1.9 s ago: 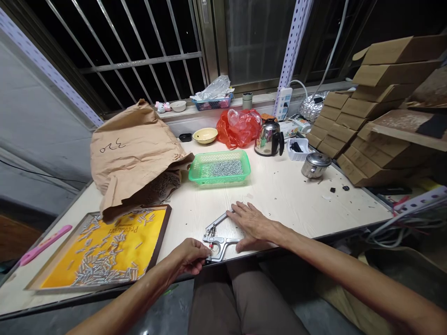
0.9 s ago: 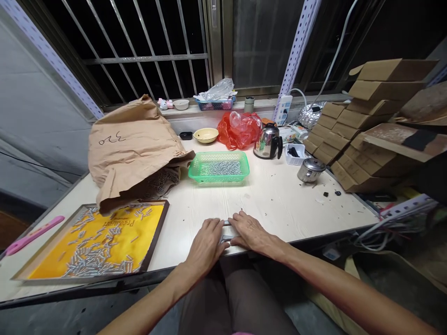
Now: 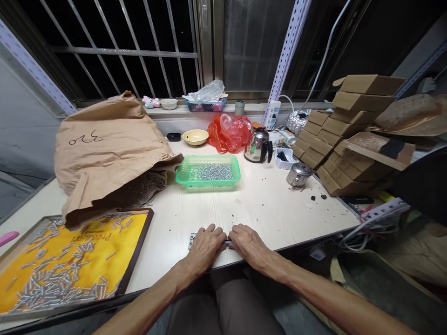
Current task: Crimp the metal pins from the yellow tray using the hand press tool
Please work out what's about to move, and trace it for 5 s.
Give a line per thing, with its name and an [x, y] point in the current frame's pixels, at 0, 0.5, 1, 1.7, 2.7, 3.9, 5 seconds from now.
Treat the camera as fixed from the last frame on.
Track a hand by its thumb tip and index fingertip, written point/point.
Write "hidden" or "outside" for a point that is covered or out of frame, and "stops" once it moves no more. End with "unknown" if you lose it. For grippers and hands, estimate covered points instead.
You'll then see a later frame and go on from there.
silver hand press pliers: [225, 242] [202, 237] [208, 239] [200, 252] [205, 242] [206, 238] [222, 235]
small metal pin: hidden hidden hidden hidden [186, 253] [195, 252] hidden
left hand: [225, 245]/[223, 246] [224, 250]/[231, 242] [230, 261]/[236, 250] [127, 260]/[138, 249] [191, 242]/[187, 247] [201, 248]/[194, 255] [225, 237]/[223, 236]
right hand: [231, 245]/[233, 246] [232, 222]/[233, 224] [193, 249]/[195, 254] [203, 165]/[203, 157] [226, 243]/[225, 248] [224, 249]/[218, 214] [229, 236]/[229, 235]

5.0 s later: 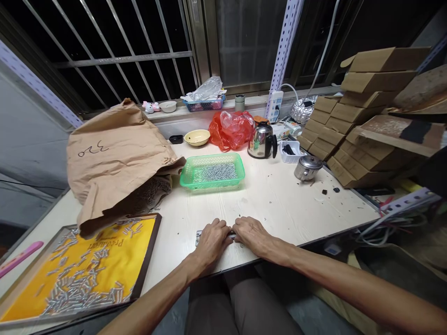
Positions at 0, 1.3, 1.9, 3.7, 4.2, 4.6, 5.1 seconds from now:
silver hand press pliers: [229, 236] [207, 255] [209, 249] [218, 246] stops
left hand: [233, 238]/[230, 237] [132, 270]/[140, 266] [133, 239]/[134, 243] [218, 256]/[206, 271] stops
right hand: [237, 237]/[237, 236] [192, 262]/[192, 267] [226, 243]/[224, 240] [242, 240]/[239, 244] [238, 237]/[239, 242] [225, 212]/[223, 214] [220, 211]/[221, 214]

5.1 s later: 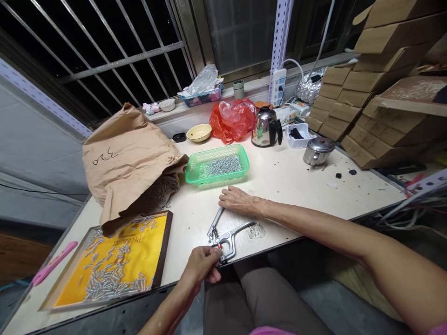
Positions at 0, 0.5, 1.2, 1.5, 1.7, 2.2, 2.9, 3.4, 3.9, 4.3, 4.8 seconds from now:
silver hand press pliers: [226, 234] [226, 234] [228, 234] [229, 234] [228, 234] [240, 227] [238, 229] [219, 243] [220, 243] [218, 250] [224, 240]
left hand: [226, 249]/[220, 261] [229, 248]/[219, 261] [230, 248]/[220, 259] [230, 247]/[220, 259] [226, 245]/[220, 256] [240, 232]/[241, 222] [242, 236]/[243, 223] [258, 253]/[260, 239] [149, 259]/[156, 253] [150, 236]/[155, 237] [200, 244]/[199, 247]
right hand: [227, 204]/[228, 207] [231, 206]/[233, 209] [243, 238]/[236, 213] [246, 237]/[239, 214] [245, 235]/[242, 219] [245, 234]/[244, 222] [242, 227]/[243, 219] [221, 232]/[222, 233] [205, 243]/[204, 250] [213, 191]/[209, 187] [246, 240]/[245, 244]

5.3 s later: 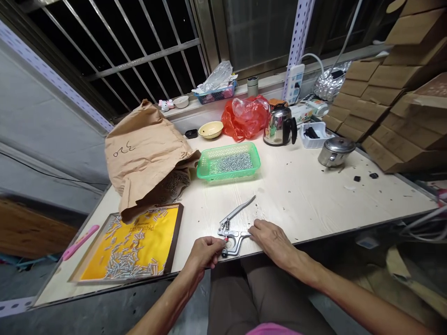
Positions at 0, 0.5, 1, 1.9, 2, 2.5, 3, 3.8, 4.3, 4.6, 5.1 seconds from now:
silver hand press pliers: [234, 234] [234, 232] [235, 234] [243, 227] [247, 227] [251, 225] [248, 224] [233, 235] [224, 244] [224, 244] [229, 240]
left hand: [227, 241]/[223, 247] [232, 244]/[224, 251] [234, 247]/[226, 252] [241, 238]/[240, 225] [247, 237]/[247, 217] [252, 231]/[252, 224] [252, 233]/[254, 222] [254, 285]/[257, 273] [145, 227]/[150, 232] [152, 227]/[154, 230] [175, 231]/[176, 236]
right hand: [253, 234]/[254, 239] [254, 234]/[255, 239] [251, 245]/[244, 214] [250, 236]/[248, 222] [253, 238]/[248, 219] [258, 229]/[257, 225] [256, 230]/[253, 217] [221, 252]/[222, 253] [214, 194]/[214, 199] [232, 186]/[232, 184] [253, 243]/[249, 244]

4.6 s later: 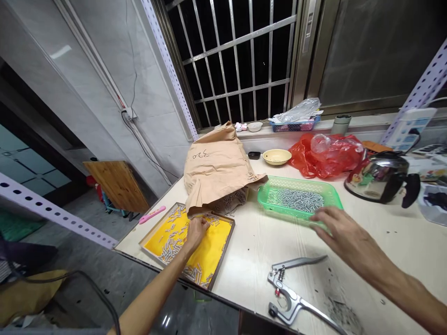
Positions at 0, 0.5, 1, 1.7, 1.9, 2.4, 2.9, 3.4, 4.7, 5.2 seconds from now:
silver hand press pliers: [290, 291] [295, 290] [297, 285] [298, 286] [298, 286] [297, 284] [299, 285] [300, 285] [320, 284] [290, 281]
small metal pin: hidden [230, 241] [279, 289] [284, 295] [283, 293] [285, 294] [288, 296] [284, 294] hidden hidden
left hand: [207, 226]/[207, 229] [230, 243]/[228, 247] [286, 290]/[274, 299] [292, 303]/[277, 299] [288, 300]/[275, 299] [290, 299]/[276, 298] [300, 304]/[277, 301] [293, 297]/[272, 297] [320, 289]/[322, 286] [333, 327]/[344, 323]
right hand: [314, 227]/[310, 222] [329, 317]/[321, 314] [334, 316]/[322, 308] [325, 325]/[307, 254] [323, 320]/[307, 252] [321, 276]/[311, 252] [320, 317]/[308, 256] [320, 308]/[311, 266] [327, 293]/[330, 285] [327, 261]/[329, 264]

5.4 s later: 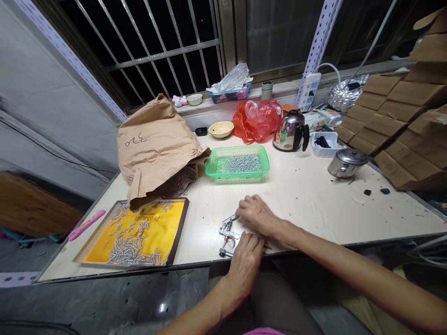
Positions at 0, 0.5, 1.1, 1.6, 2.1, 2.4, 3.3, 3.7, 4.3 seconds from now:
silver hand press pliers: [233, 234] [233, 235] [232, 241] [235, 237] [237, 236] [234, 233] [234, 233] [236, 234] [248, 231]
small metal pin: hidden hidden hidden [209, 234] [227, 244] [226, 246] [225, 246] [225, 247] hidden
left hand: [263, 251]/[271, 244] [162, 230]/[168, 227] [163, 214]/[165, 217] [208, 232]/[207, 232] [231, 241]/[224, 249] [233, 244]/[222, 253] [234, 245]/[224, 253] [231, 244]/[222, 251] [244, 239]/[250, 218]
right hand: [241, 219]/[242, 220] [215, 247]/[216, 252] [246, 202]/[242, 194] [262, 245]/[257, 245] [262, 243]/[259, 245] [259, 237]/[257, 238] [251, 241]/[247, 217] [252, 242]/[247, 212] [255, 242]/[246, 213]

